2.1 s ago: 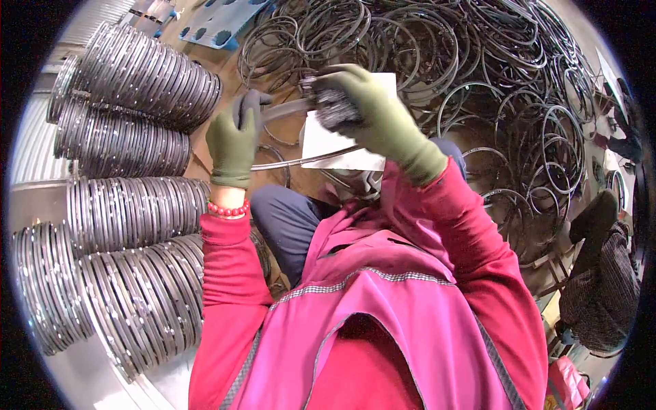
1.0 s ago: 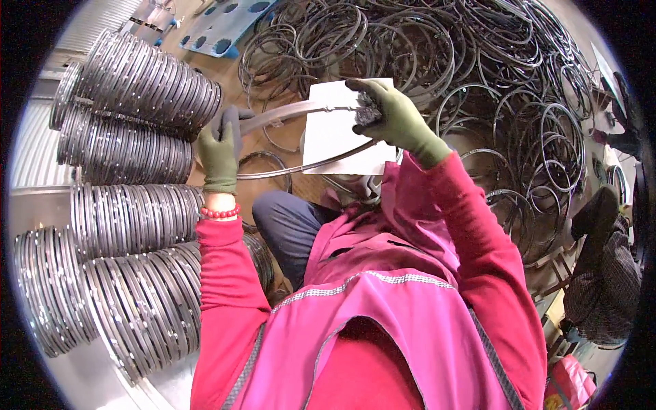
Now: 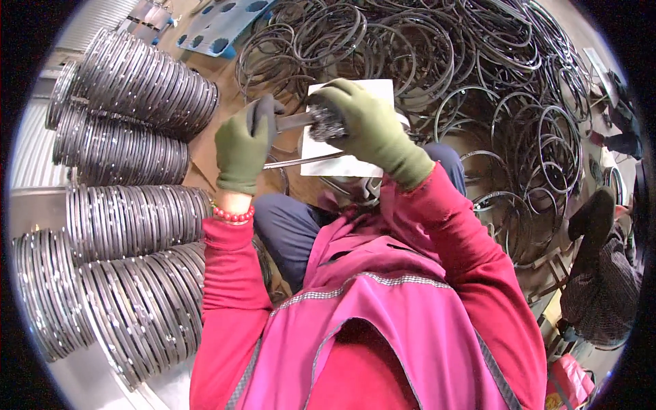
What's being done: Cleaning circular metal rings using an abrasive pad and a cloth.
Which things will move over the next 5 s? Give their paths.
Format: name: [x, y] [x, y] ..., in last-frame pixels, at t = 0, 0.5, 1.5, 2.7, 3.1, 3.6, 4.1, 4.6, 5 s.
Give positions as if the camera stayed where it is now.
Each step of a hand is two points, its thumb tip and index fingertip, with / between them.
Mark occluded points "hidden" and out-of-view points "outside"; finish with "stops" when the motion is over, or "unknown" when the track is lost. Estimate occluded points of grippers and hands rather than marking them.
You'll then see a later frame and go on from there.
metal ring: [326, 135] [329, 136] [316, 131] [338, 122] [332, 129] [327, 131] [312, 130] [296, 135] [291, 137]
steel wool scouring pad: [327, 121] [320, 121] [368, 102] [343, 100] [463, 47] [298, 116] [352, 80] [336, 115] [320, 116]
left hand: [265, 101]/[276, 113] [277, 97]/[280, 106] [248, 92]/[261, 105] [262, 71]/[272, 64] [265, 82]/[277, 91] [268, 93]/[265, 91] [251, 98]/[259, 104] [226, 107]/[240, 113] [216, 112]/[230, 116]
right hand: [326, 132]/[318, 95] [329, 132]/[313, 96] [360, 111]/[359, 78] [345, 109]/[329, 71] [459, 67]/[466, 38] [304, 111]/[292, 90] [330, 107]/[341, 52] [332, 130]/[328, 98] [319, 124]/[308, 88]

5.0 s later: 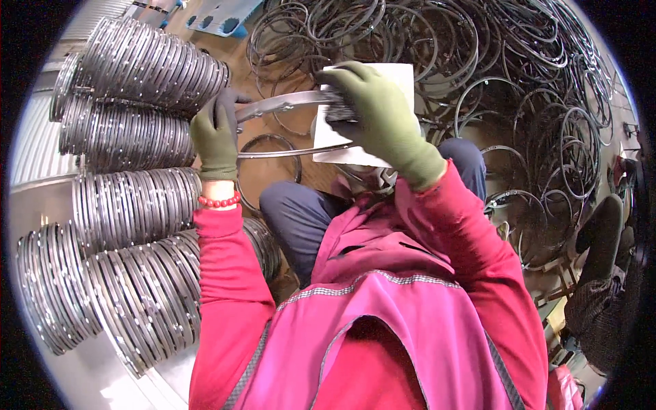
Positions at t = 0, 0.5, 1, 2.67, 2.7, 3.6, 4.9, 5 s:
metal ring: [305, 124] [314, 124] [298, 126] [340, 82] [339, 82] [319, 80] [326, 78] [320, 80]
steel wool scouring pad: [337, 105] [323, 108] [401, 99] hidden hidden hidden hidden hidden
white cloth with colorful print: hidden hidden hidden [488, 230] [488, 230] [488, 230] [506, 186] [508, 186]
left hand: [222, 97]/[238, 101] [223, 94]/[241, 95] [192, 105]/[206, 108] [256, 42]/[261, 38] [269, 43]/[273, 38] [247, 28]/[252, 34] [273, 1]/[288, 13] [261, 7]/[284, 16]
right hand: [336, 113]/[325, 73] [324, 115]/[309, 83] [393, 105]/[396, 76] [497, 232]/[504, 228] [501, 234]/[506, 231] [480, 243]/[486, 243] [509, 203]/[507, 196] [510, 202]/[506, 196]

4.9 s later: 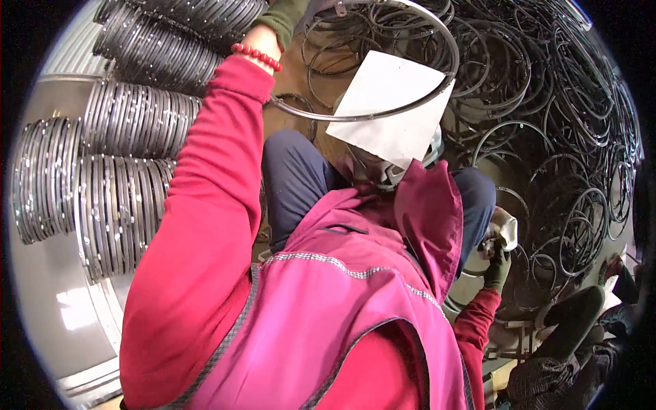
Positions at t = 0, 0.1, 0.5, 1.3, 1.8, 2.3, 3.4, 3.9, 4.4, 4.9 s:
metal ring: [361, 56] [355, 57] [342, 66] [320, 50] [322, 55] [319, 82] [365, 92] [380, 90] [401, 98] [387, 99]
white cloth with colorful print: [502, 228] [503, 228] [504, 231] [524, 192] [479, 137] [455, 140] [393, 65] [366, 71] [375, 72] [423, 80]
left hand: outside outside [299, 13]/[297, 12] [169, 64]/[199, 63] [190, 115]/[203, 120] [200, 123]/[217, 128] [288, 78]/[258, 35] [341, 67]/[351, 51] [336, 69]/[350, 52] [318, 72]/[328, 50]
right hand: [499, 245]/[499, 238] [500, 244]/[499, 237] [504, 240]/[505, 235] [540, 212]/[538, 200] [503, 167]/[493, 144] [488, 160]/[480, 141] [420, 76]/[434, 54] [403, 84]/[404, 55] [417, 86]/[415, 48] [434, 101]/[447, 64]

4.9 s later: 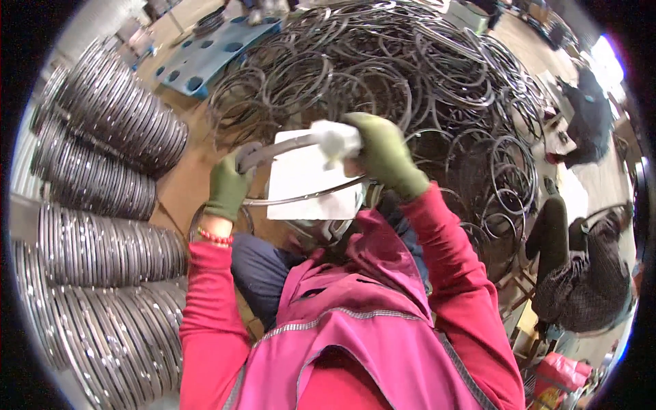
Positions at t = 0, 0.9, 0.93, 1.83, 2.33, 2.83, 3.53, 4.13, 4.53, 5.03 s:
metal ring: [313, 169] [300, 173] [287, 179] [311, 168] [299, 167] [317, 160] [311, 167] [304, 174] [296, 166] [300, 171]
white cloth with colorful print: [336, 142] [294, 144] [304, 142] [425, 93] [324, 160] [289, 139] [346, 144] [308, 163] [384, 103] [395, 107]
left hand: [253, 166]/[255, 145] [234, 171]/[231, 157] [224, 175]/[220, 163] [276, 162]/[274, 136] [265, 169]/[253, 142] [292, 148]/[285, 127] [290, 155]/[287, 137] [279, 169]/[275, 147] [264, 154]/[261, 132] [264, 163]/[263, 138]
right hand: [348, 154]/[347, 122] [313, 159]/[308, 133] [328, 160]/[323, 127] [449, 99]/[439, 100] [333, 153]/[331, 124] [316, 135]/[305, 120] [356, 152]/[353, 121] [326, 169]/[313, 137] [413, 100]/[406, 92] [410, 113]/[410, 98]

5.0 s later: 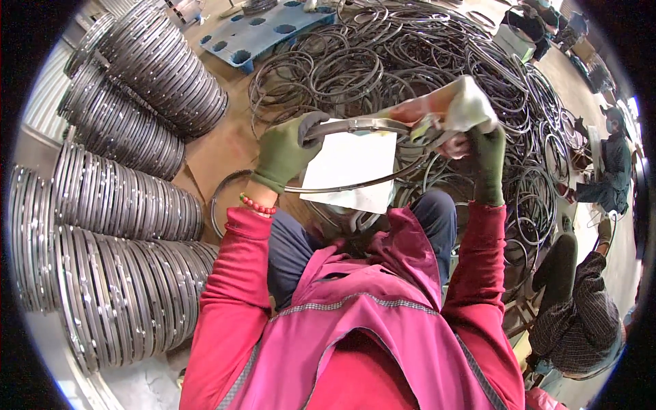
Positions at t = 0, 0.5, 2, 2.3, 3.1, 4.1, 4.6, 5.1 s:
metal ring: [354, 154] [352, 158] [336, 162] [335, 152] [362, 156] [338, 158] stops
white cloth with colorful print: [451, 115] [373, 144] [370, 160] [394, 148] [417, 131] [325, 149] [333, 141] [333, 155]
left hand: [320, 140]/[325, 116] [318, 142]/[320, 122] [302, 142]/[300, 126] [280, 142]/[279, 110] [323, 142]/[331, 123] [294, 145]/[307, 124] [303, 138]/[316, 120] [308, 142]/[323, 127]
right hand: [464, 123]/[465, 110] [384, 153]/[385, 111] [374, 162]/[375, 138] [392, 148]/[393, 130] [437, 121]/[435, 106] [352, 150]/[346, 128] [358, 145]/[356, 126] [364, 160]/[358, 139]

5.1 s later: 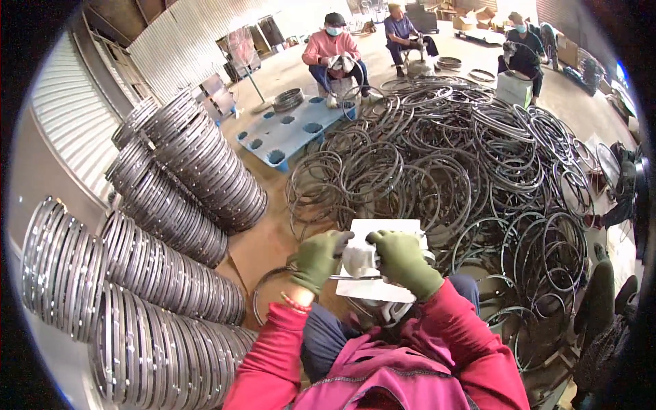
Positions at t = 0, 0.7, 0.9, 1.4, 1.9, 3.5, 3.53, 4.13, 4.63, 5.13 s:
metal ring: [367, 258] [361, 251] [378, 246] [378, 251] [362, 256] [362, 253] [361, 253] [380, 252] [369, 257] [356, 256]
white cloth with colorful print: [359, 256] [406, 239] [378, 233] [469, 208] [334, 246] [417, 254] [415, 255] [432, 212] [377, 238] [421, 255]
left hand: [337, 246]/[349, 233] [298, 249]/[295, 218] [343, 247]/[341, 205] [337, 249]/[341, 232] [323, 249]/[334, 228] [308, 246]/[318, 231] [308, 246]/[319, 231] [347, 242]/[350, 217] [334, 242]/[338, 224] [303, 247]/[305, 229]
right hand: [385, 258]/[379, 240] [404, 242]/[409, 220] [394, 235]/[393, 208] [470, 206]/[469, 197] [356, 246]/[351, 234] [407, 251]/[407, 231] [411, 251]/[413, 233] [440, 201]/[439, 190] [393, 239]/[387, 221] [415, 254]/[420, 233]

